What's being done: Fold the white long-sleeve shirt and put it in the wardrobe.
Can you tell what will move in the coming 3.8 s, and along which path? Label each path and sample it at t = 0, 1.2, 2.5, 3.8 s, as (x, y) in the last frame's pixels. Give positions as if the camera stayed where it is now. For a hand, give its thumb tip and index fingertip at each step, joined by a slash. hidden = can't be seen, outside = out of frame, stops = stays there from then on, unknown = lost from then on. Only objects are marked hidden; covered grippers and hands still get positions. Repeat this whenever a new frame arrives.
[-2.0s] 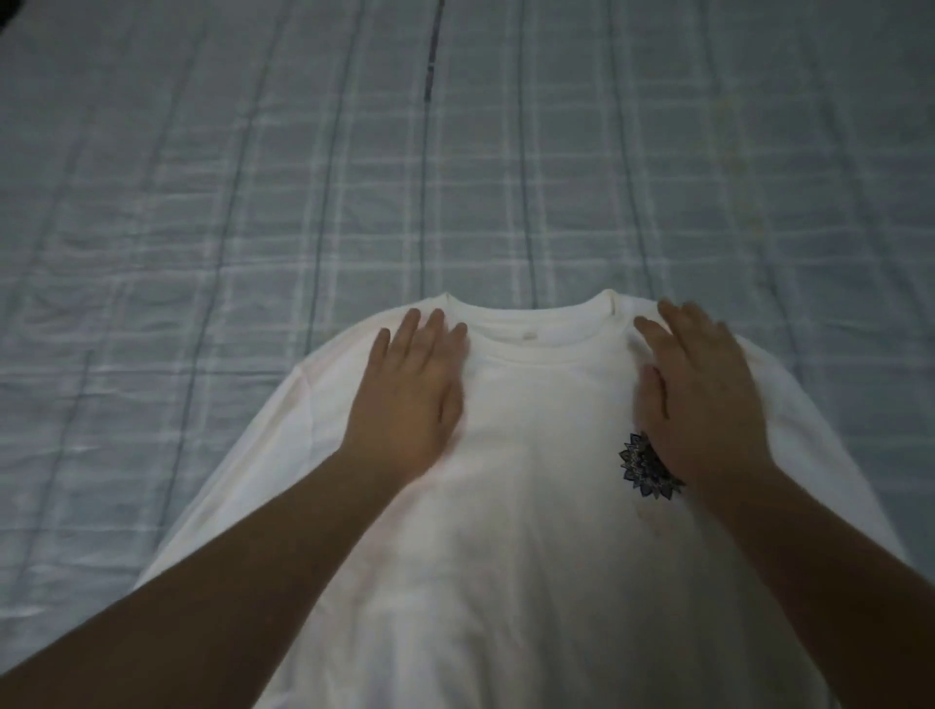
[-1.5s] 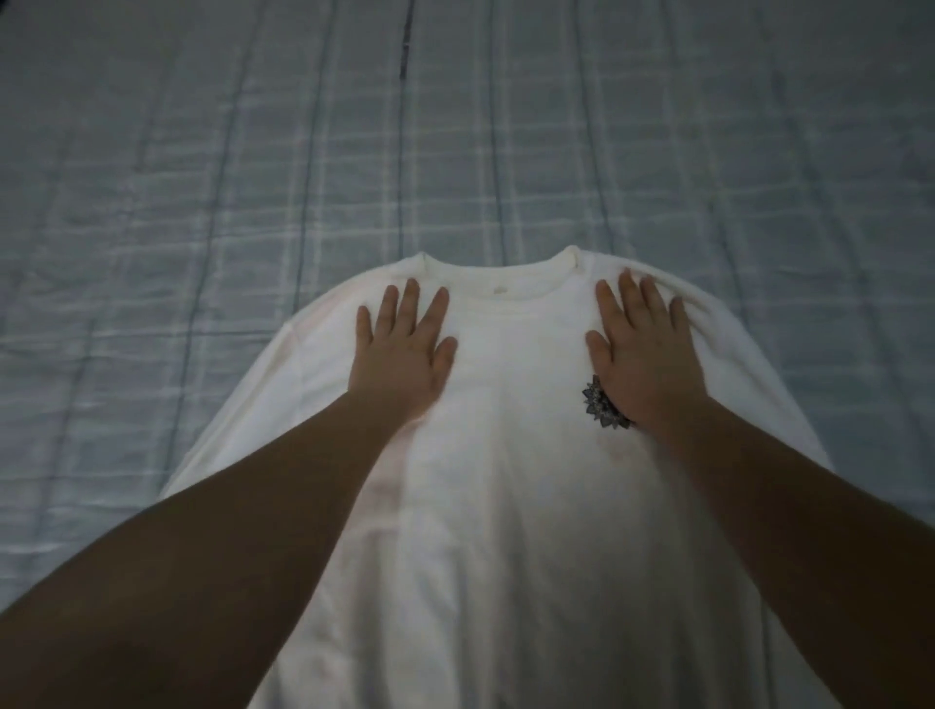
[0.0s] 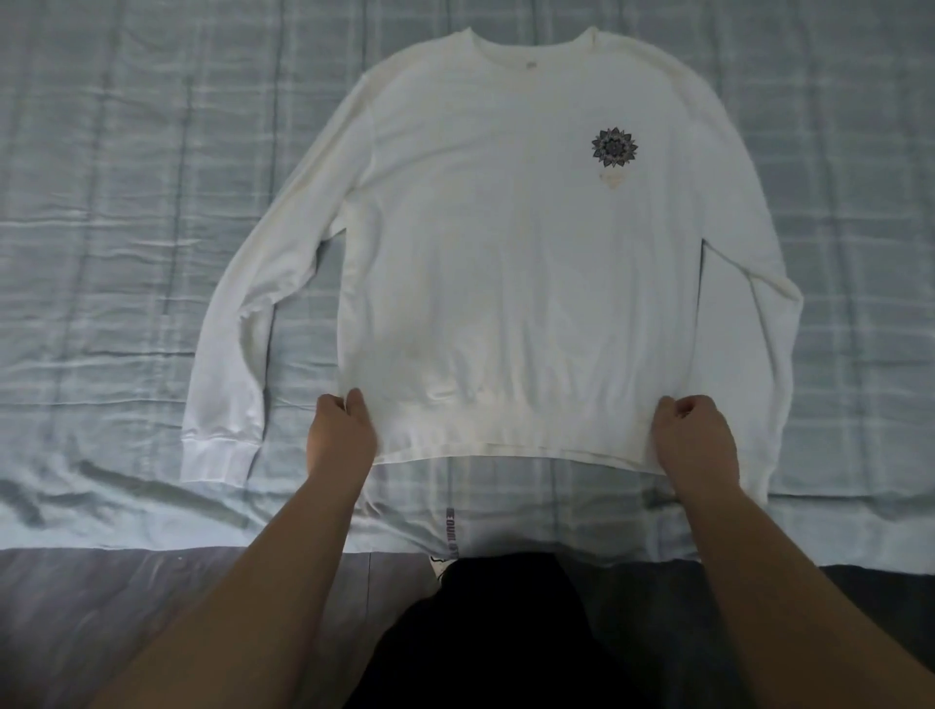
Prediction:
white long-sleeve shirt: (519, 256) (519, 262) (650, 236) (691, 189)
left hand: (348, 392)/(349, 417) (355, 415)/(340, 436) outside outside
right hand: (670, 399)/(672, 417) (678, 430)/(702, 439) outside outside

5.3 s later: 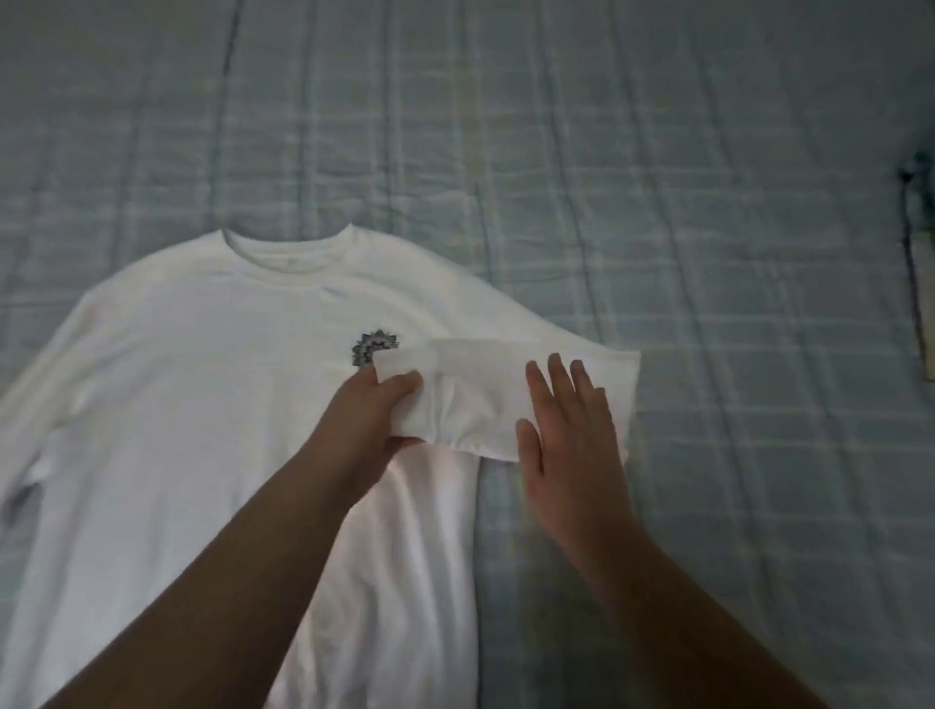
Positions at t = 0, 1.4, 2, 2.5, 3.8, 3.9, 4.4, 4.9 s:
white long-sleeve shirt: (263, 453) (173, 433) (95, 474) (102, 497) outside outside outside outside
left hand: (416, 379)/(432, 356) outside outside outside outside outside outside outside
right hand: (530, 422)/(535, 371) (96, 408)/(99, 359) outside outside outside outside outside outside

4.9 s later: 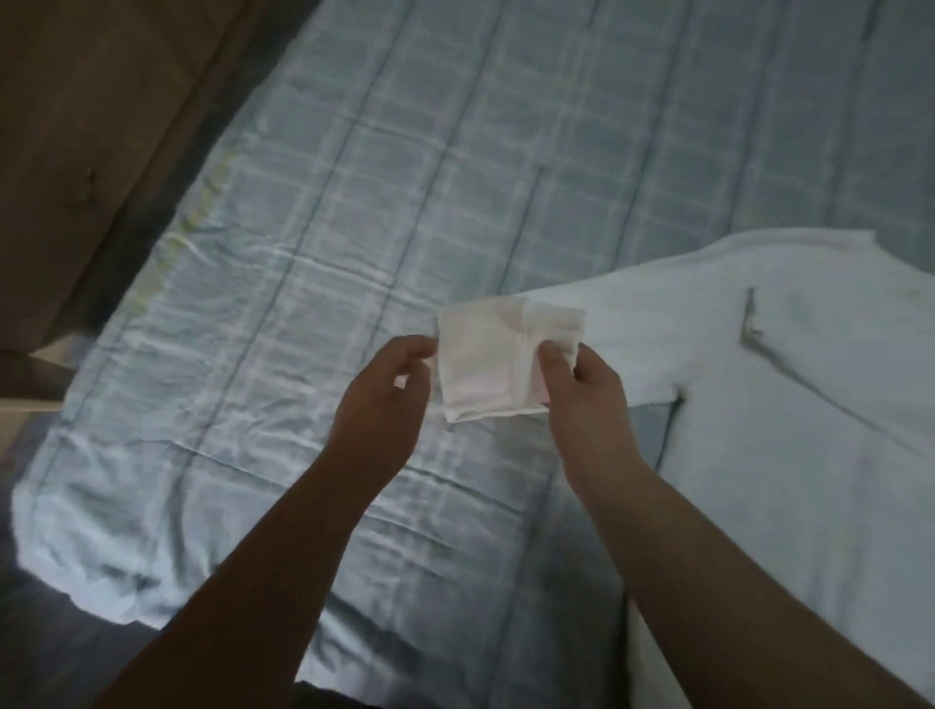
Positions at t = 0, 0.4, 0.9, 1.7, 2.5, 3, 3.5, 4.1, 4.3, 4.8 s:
white long-sleeve shirt: (789, 439) (933, 476) outside (895, 475) (873, 525) outside outside outside outside outside
left hand: (422, 367)/(439, 348) (768, 394)/(754, 338) outside/(927, 357) outside/(916, 391) (653, 674)/(625, 617) outside outside outside (892, 698)/(905, 685) (808, 404)/(828, 408)
right hand: (548, 343)/(527, 359) (924, 391)/(883, 401) outside outside outside outside outside outside outside outside

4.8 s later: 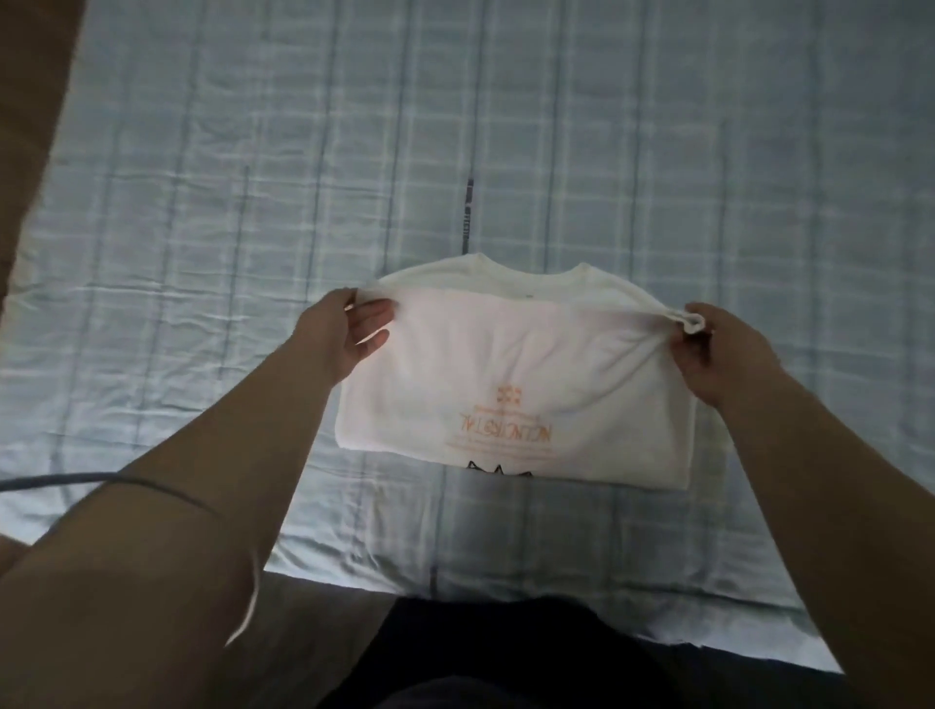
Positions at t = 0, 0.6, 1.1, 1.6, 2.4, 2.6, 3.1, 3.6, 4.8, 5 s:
white long-sleeve shirt: (519, 380) (514, 355) (518, 351) (518, 351) (526, 355) (538, 344) (553, 359) (484, 355) (442, 347) (442, 347)
left hand: (358, 296)/(373, 295) (406, 281)/(398, 256) (436, 299)/(432, 265) (434, 371)/(432, 334) (627, 324)/(630, 318) (686, 331)/(706, 317) (666, 327)/(681, 322) (511, 281)/(549, 287) (391, 342)/(401, 304) (407, 370)/(409, 330)
right hand: (691, 311)/(694, 307) (658, 282)/(664, 271) (623, 312)/(638, 279) (627, 392)/(646, 357) (665, 443)/(692, 431) (667, 442)/(686, 439) (661, 447)/(668, 437) (517, 436)/(538, 395) (443, 350)/(459, 317) (448, 364)/(465, 328)

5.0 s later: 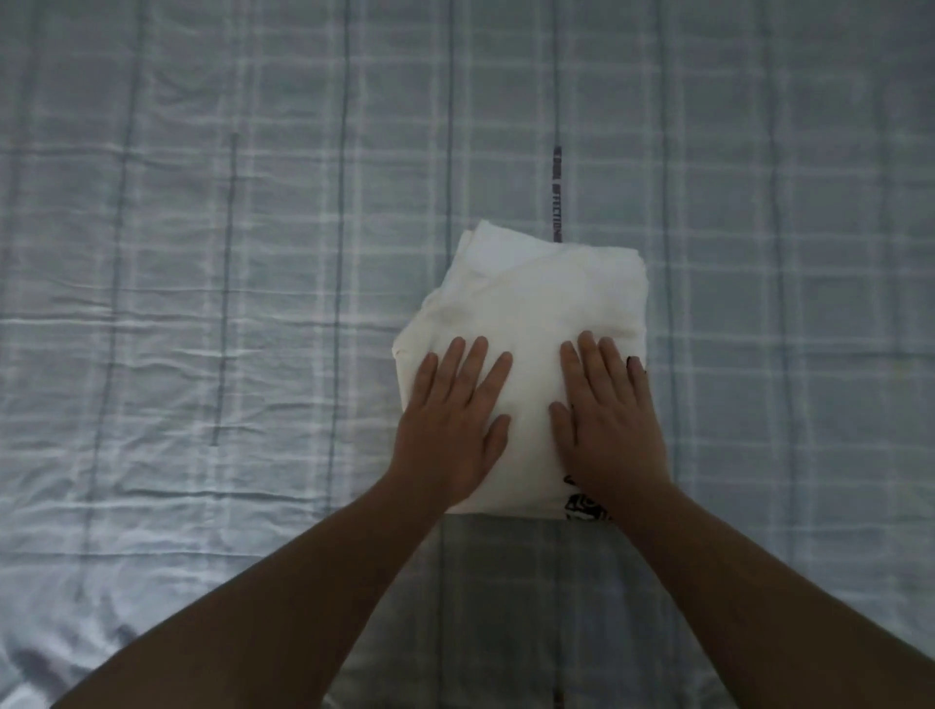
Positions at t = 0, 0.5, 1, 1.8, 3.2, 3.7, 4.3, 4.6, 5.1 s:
white long-sleeve shirt: (529, 373) (529, 373) (529, 373) (526, 369) (544, 281) stops
left hand: (501, 413)/(499, 356) (518, 366)/(521, 307) (511, 327)/(504, 277) (462, 511)/(496, 427) (442, 214)/(431, 222) (474, 219)/(427, 177) (531, 286)/(515, 235) (460, 281)/(424, 237) (458, 246)/(426, 281)
right hand: (560, 401)/(575, 348) (595, 335)/(598, 285) (578, 323)/(585, 269) (609, 495)/(582, 434) (664, 237)/(649, 265) (716, 205)/(695, 224) (576, 284)/(583, 237) (671, 265)/(685, 221) (630, 257)/(626, 282)

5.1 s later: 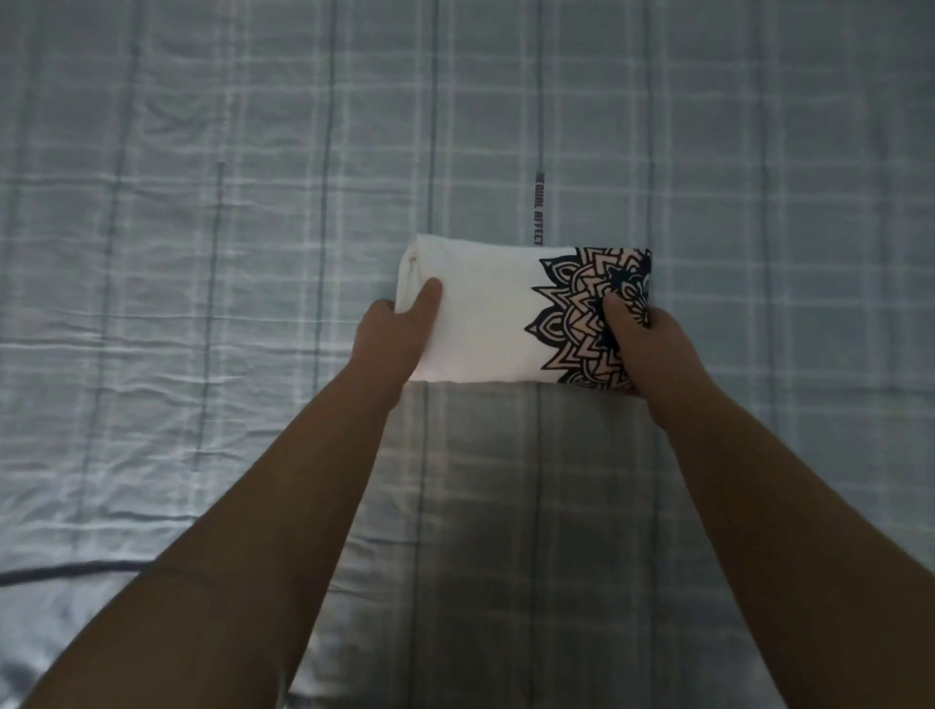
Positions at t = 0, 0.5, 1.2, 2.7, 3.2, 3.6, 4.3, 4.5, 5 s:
white long-sleeve shirt: (523, 314) (562, 397) hidden hidden hidden hidden hidden hidden hidden
left hand: (432, 278)/(406, 308) (426, 394)/(442, 391) unknown
right hand: (605, 291)/(607, 312) (681, 379)/(664, 362) unknown

